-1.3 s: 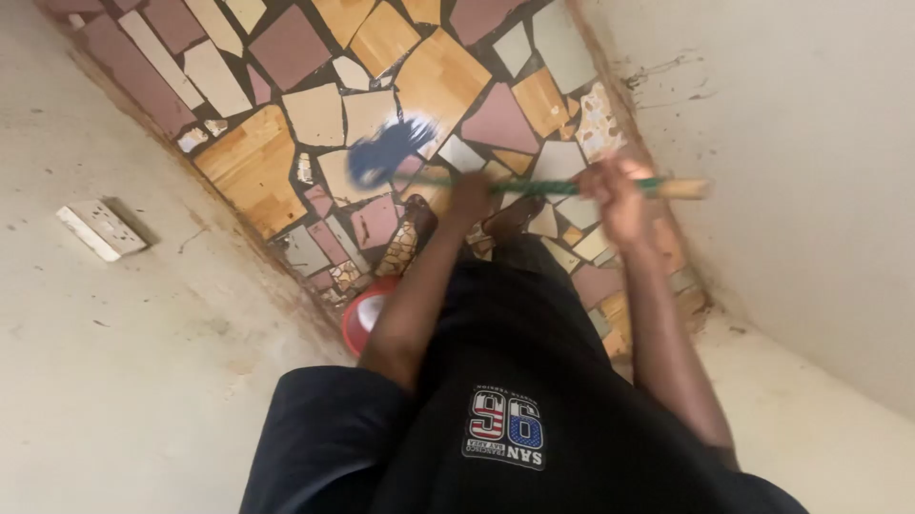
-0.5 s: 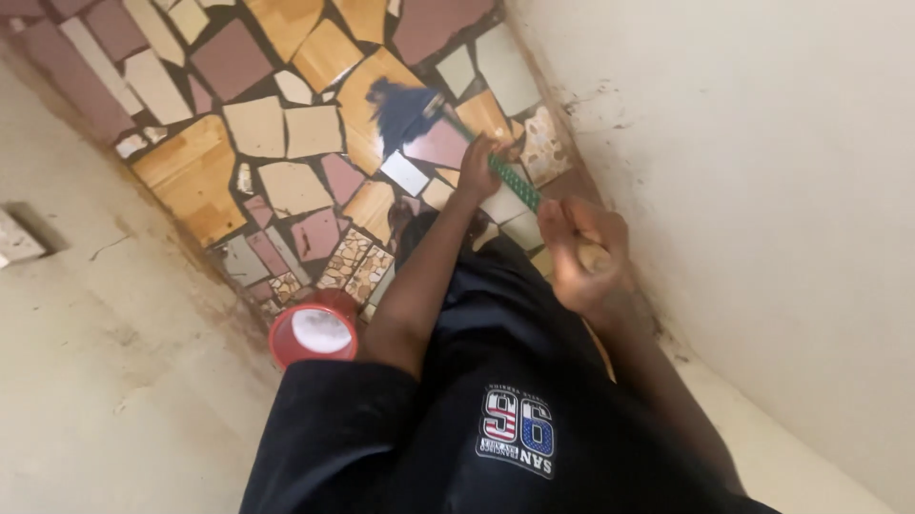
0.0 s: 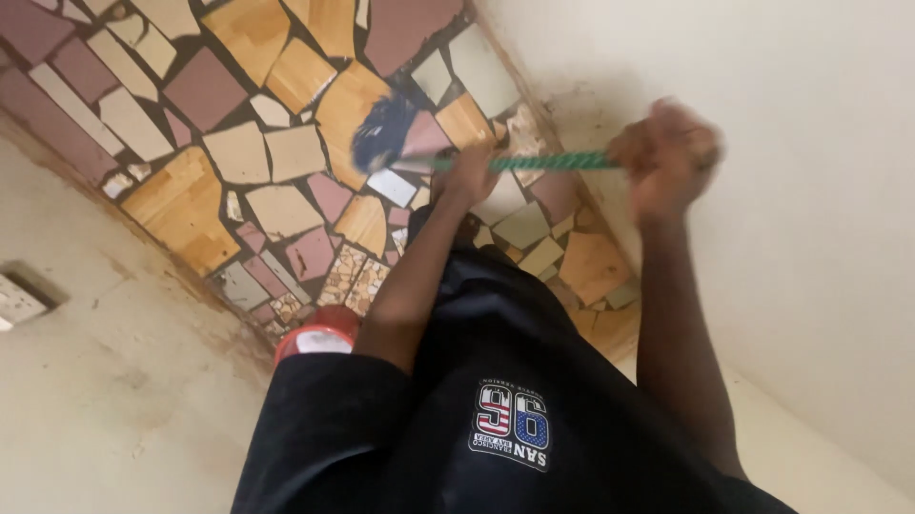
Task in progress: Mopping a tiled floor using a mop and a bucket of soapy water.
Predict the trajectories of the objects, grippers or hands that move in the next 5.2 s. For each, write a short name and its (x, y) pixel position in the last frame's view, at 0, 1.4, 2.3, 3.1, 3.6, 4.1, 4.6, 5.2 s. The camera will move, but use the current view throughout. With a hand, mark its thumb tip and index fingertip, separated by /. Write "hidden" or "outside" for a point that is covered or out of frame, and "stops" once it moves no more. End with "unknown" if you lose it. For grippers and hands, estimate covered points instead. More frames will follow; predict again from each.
blue string mop with green handle: (446, 164) (525, 24) (502, 117) (576, 166) (473, 227) (541, 120) (565, 143) (527, 125)
left hand: (498, 172)/(494, 160) (562, 90)/(552, 96) (523, 134)/(515, 137) (590, 175)/(594, 171) (511, 212)/(495, 218) (564, 117)/(554, 118) (589, 153)/(578, 158) (541, 162)/(540, 154)
right hand: (669, 108)/(649, 156) outside/(648, 29) (680, 126)/(686, 171) (845, 167)/(829, 208) (615, 191)/(603, 196) (676, 166)/(665, 203) (692, 241)/(675, 269) (627, 244)/(608, 243)

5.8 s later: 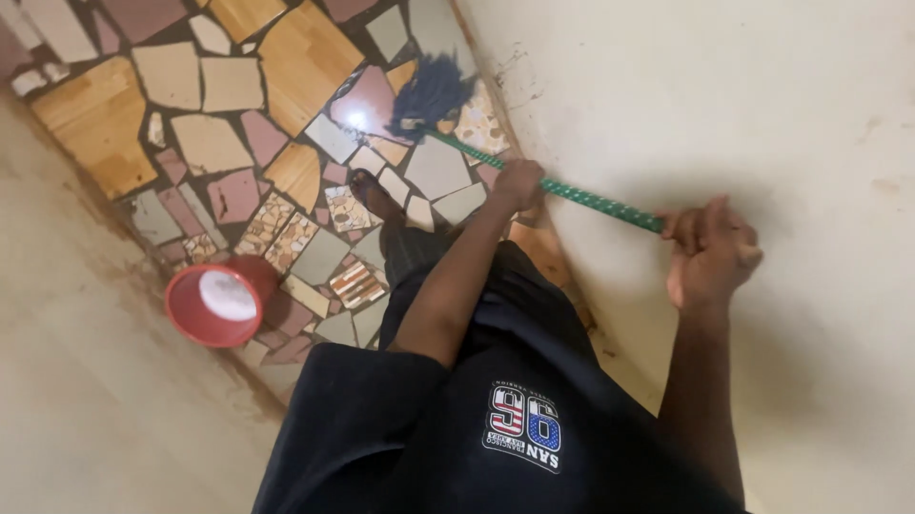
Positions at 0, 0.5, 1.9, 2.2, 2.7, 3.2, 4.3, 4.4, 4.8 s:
blue string mop with green handle: (495, 163) (358, 234) (399, 231) (304, 255) (396, 235) (498, 247) (359, 346) (345, 344) (340, 357)
left hand: (542, 189)/(537, 183) (411, 221)/(400, 213) (465, 243)/(459, 240) (379, 244)/(362, 249) (454, 204)/(449, 216) (556, 217)/(547, 220) (418, 312)/(405, 304) (406, 315)/(391, 308) (385, 294)/(385, 297)
right hand: (726, 195)/(702, 238) (473, 209)/(478, 250) (569, 280)/(561, 315) (428, 245)/(419, 269) (474, 312)/(473, 329) (620, 290)/(624, 317) (466, 403)/(469, 411) (442, 394)/(445, 401) (398, 445)/(424, 446)

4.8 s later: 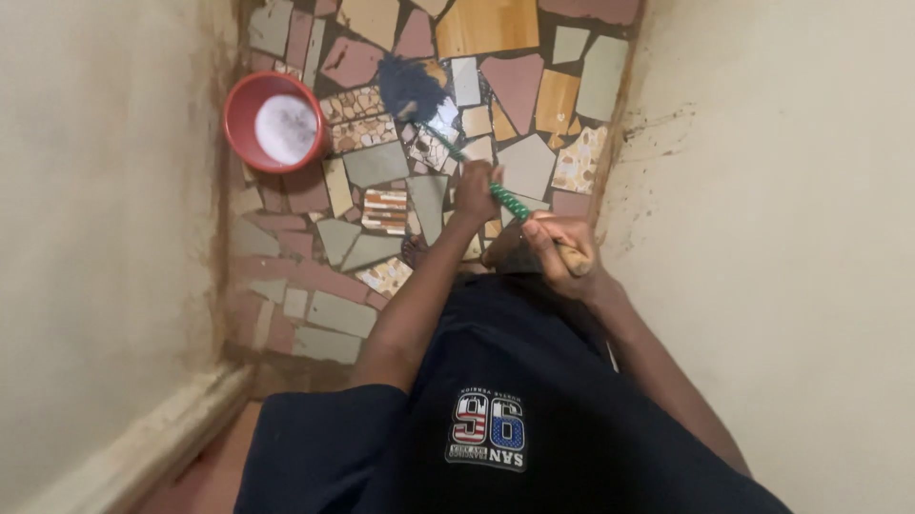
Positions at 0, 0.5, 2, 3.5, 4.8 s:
blue string mop with green handle: (462, 160) (629, 123) outside outside outside
left hand: (500, 165)/(491, 172) (637, 154)/(628, 151) outside/(423, 2) outside outside
right hand: (530, 224)/(538, 251) (666, 162)/(674, 194) outside outside outside

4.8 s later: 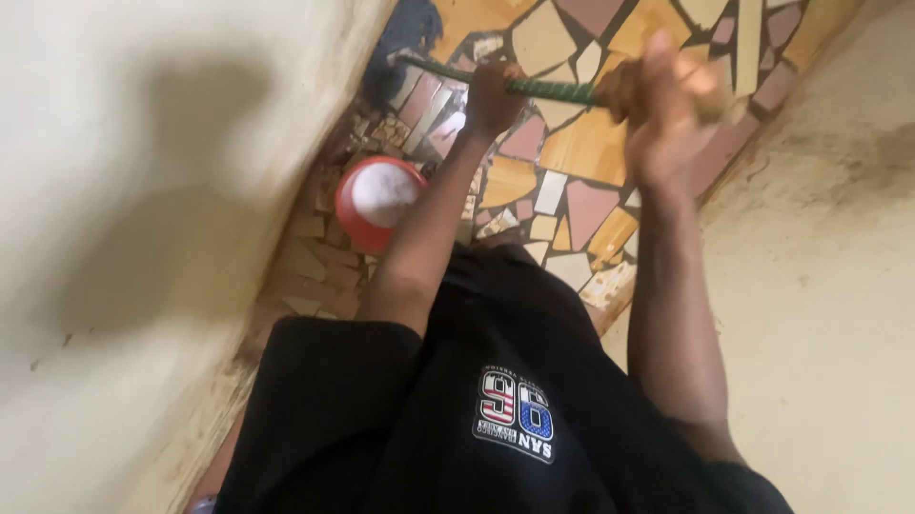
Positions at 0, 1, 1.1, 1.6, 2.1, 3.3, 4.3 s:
blue string mop with green handle: (472, 77) (601, 129) (614, 138) (523, 189) (615, 186) (486, 183) (538, 153)
left hand: (529, 83)/(521, 89) (602, 143)/(582, 151) (600, 161)/(583, 165) (531, 189)/(528, 191) (595, 191)/(580, 192) (518, 179)/(510, 188) (526, 146)/(513, 137)
right hand: (661, 55)/(647, 130) (607, 169)/(584, 184) (705, 204)/(672, 190) (685, 210)/(658, 245) (695, 236)/(679, 285) (655, 207)/(638, 257) (661, 128)/(640, 158)

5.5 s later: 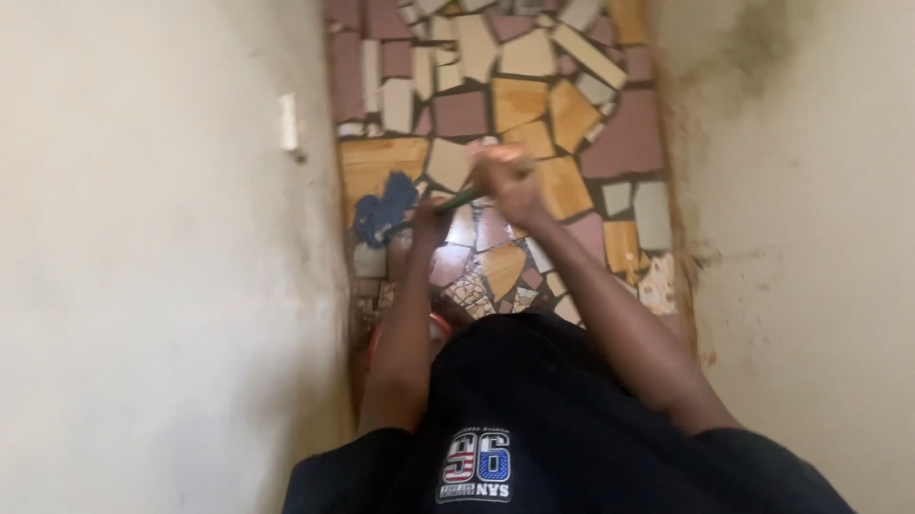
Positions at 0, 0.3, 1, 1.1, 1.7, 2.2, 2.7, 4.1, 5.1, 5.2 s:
blue string mop with green handle: (425, 216) (398, 269) (370, 248) (367, 235) (380, 260) (373, 241) (463, 240) (393, 229) (377, 230) (372, 205)
left hand: (452, 202)/(446, 208) (438, 240)/(436, 249) (400, 228)/(406, 244) (403, 215)/(406, 235) (423, 226)/(423, 242) (397, 227)/(402, 245) (493, 235)/(498, 250) (428, 213)/(428, 224) (414, 216)/(416, 228) (411, 197)/(409, 208)
right hand: (484, 155)/(484, 179) (462, 165)/(485, 199) (411, 236)/(432, 268) (413, 244)/(437, 274) (420, 161)/(448, 196) (392, 271)/(396, 286) (500, 251)/(521, 284) (447, 151)/(463, 189) (402, 153)/(424, 192) (392, 171)/(417, 210)

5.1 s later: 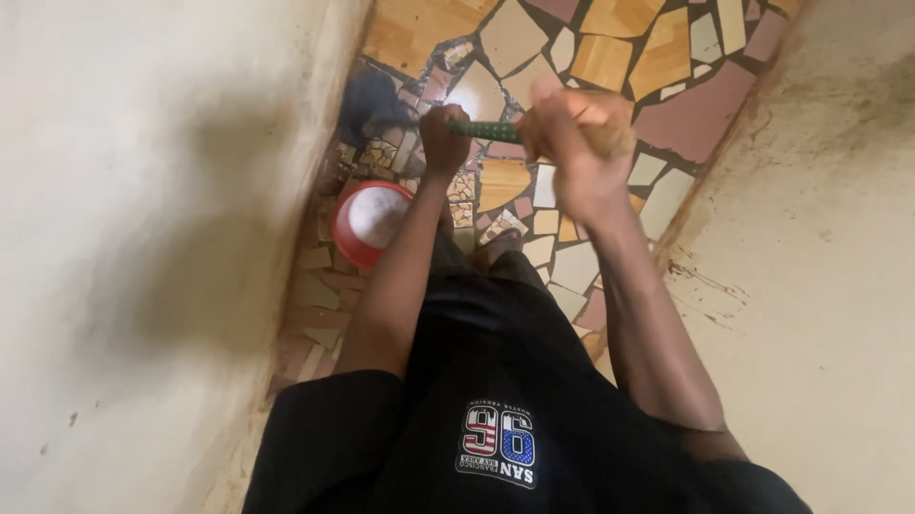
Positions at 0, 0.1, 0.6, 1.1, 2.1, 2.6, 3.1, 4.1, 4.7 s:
blue string mop with green handle: (427, 126) (438, 92) (512, 70) (465, 158) (567, 188) (522, 243) (671, 322) (684, 348) (794, 364)
left hand: (465, 111)/(459, 127) (474, 87)/(464, 99) (573, 79)/(548, 102) (506, 149)/(496, 173) (594, 226)/(584, 216) (526, 239)/(515, 245) (646, 311)/(638, 307) (643, 330)/(630, 326) (722, 360)/(724, 359)
right hand: (547, 87)/(540, 154) (522, 107)/(519, 173) (685, 77)/(672, 142) (641, 116)/(644, 178) (807, 265)/(771, 308) (663, 335)/(641, 359) (749, 454)/(725, 470) (802, 473)/(774, 483) (914, 488)/(886, 495)

